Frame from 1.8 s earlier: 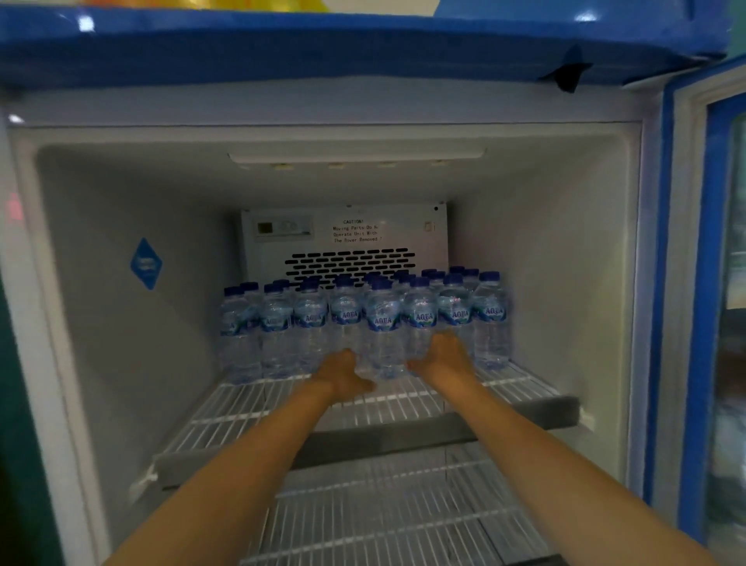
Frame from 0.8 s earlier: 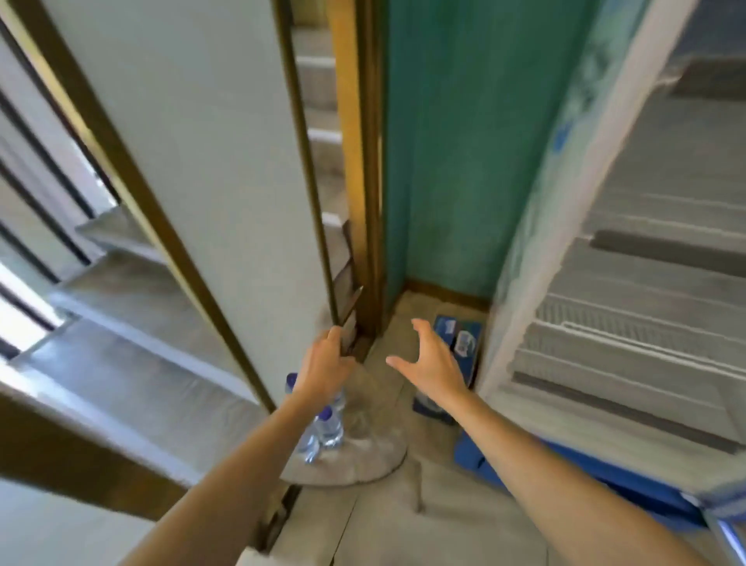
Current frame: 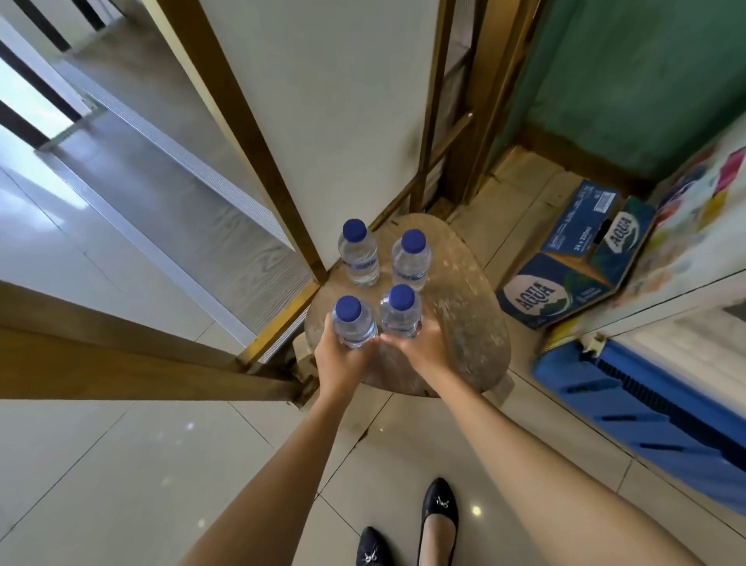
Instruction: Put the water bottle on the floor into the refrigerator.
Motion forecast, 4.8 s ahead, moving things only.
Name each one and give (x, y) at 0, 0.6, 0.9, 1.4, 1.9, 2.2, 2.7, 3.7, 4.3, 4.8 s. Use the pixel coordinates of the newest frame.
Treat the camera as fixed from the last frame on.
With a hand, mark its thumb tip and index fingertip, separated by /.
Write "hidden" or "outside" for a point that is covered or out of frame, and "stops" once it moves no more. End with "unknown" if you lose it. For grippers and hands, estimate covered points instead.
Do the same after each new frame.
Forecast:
small blue-capped water bottle: (352, 323) (702, 181) hidden hidden hidden hidden hidden hidden hidden hidden
small blue-capped water bottle: (401, 313) outside hidden hidden hidden hidden hidden hidden hidden hidden
left hand: (381, 338)/(352, 314) (660, 291)/(609, 220) unknown
right hand: (378, 340)/(395, 311) (629, 284)/(694, 230) unknown

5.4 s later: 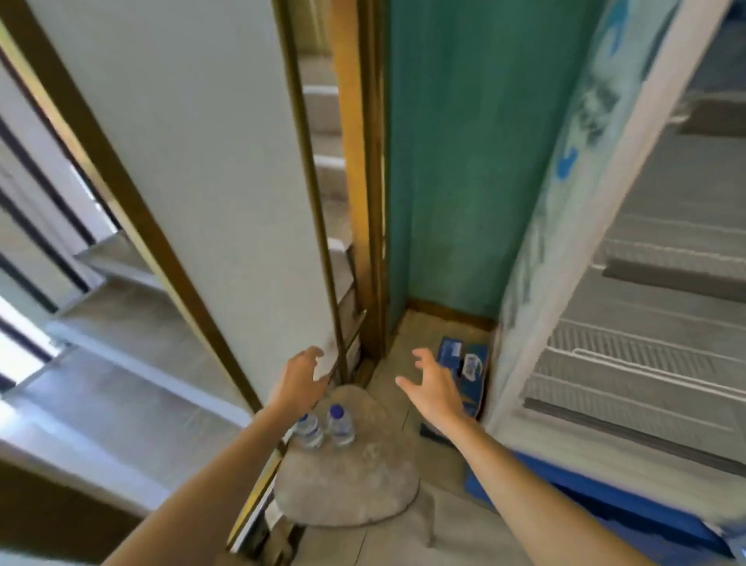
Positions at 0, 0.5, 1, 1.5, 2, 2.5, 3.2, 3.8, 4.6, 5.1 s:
small blue-capped water bottle: (308, 429) (303, 423) (308, 426) (354, 328) (612, 107) outside outside outside outside outside
small blue-capped water bottle: (340, 425) (337, 423) (347, 424) (404, 332) outside outside outside outside outside outside
left hand: (327, 375)/(322, 353) (318, 432)/(295, 418) (326, 439)/(306, 423) (372, 354)/(361, 331) (619, 170)/(603, 132) outside outside outside/(734, 34) outside outside/(706, 49)
right hand: (396, 374)/(412, 350) (328, 451)/(346, 414) (333, 449)/(345, 428) (382, 349)/(403, 328) (638, 182)/(692, 143) outside outside outside (745, 44)/outside outside

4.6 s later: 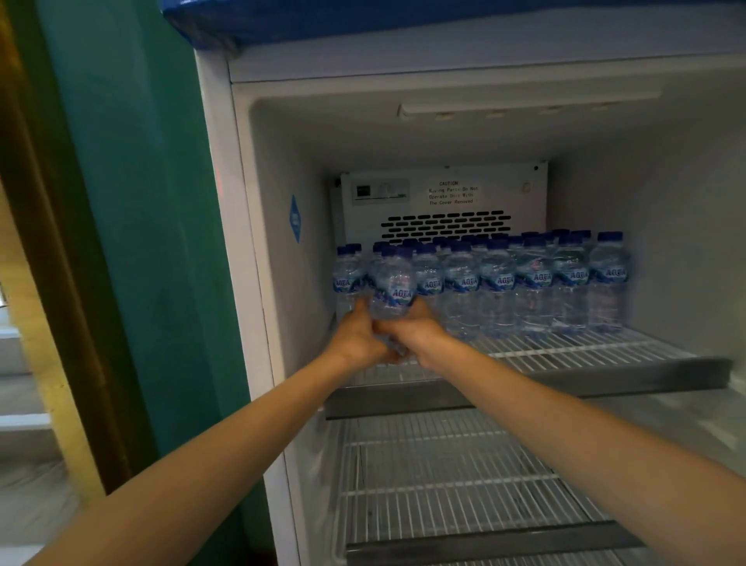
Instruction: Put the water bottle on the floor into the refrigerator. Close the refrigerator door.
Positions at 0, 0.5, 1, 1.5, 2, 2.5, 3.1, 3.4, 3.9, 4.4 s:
small blue-capped water bottle: (396, 300) (359, 298) (353, 296) (354, 296) (330, 308) hidden hidden hidden hidden hidden
left hand: (403, 357)/(374, 303) (388, 324)/(361, 311) (376, 323)/(350, 304) (379, 332)/(354, 321) (423, 384)/(422, 356) unknown
right hand: (365, 322)/(383, 304) (407, 372)/(409, 346) (404, 371)/(403, 348) (404, 372)/(404, 350) (482, 405)/(485, 381) unknown

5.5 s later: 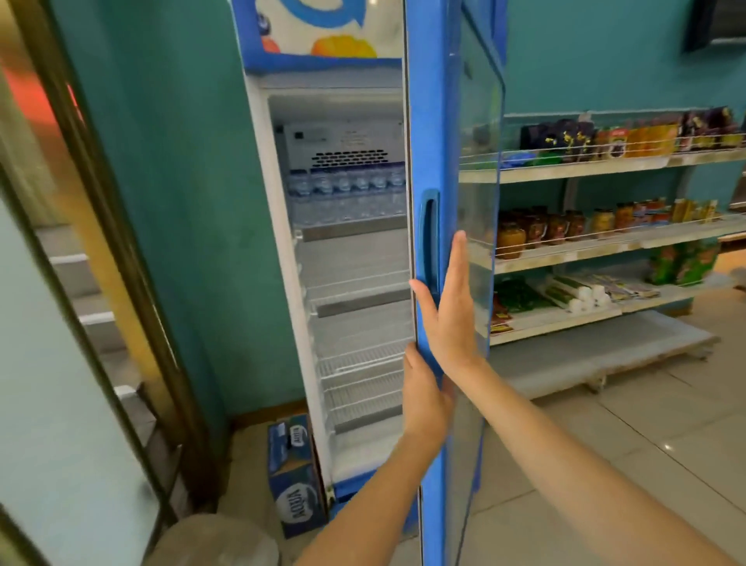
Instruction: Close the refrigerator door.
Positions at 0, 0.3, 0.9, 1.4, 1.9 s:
blue-framed glass refrigerator door: (464, 286) (419, 266) (392, 244) (382, 239) (383, 247)
left hand: (448, 369)/(435, 356) (364, 349)/(353, 338) (296, 297)/(297, 299) (287, 278)/(287, 269) (290, 290)/(279, 274)
right hand: (413, 276)/(463, 234) (327, 266)/(376, 233) (276, 244)/(317, 229) (280, 236)/(320, 230) (284, 237)/(322, 233)

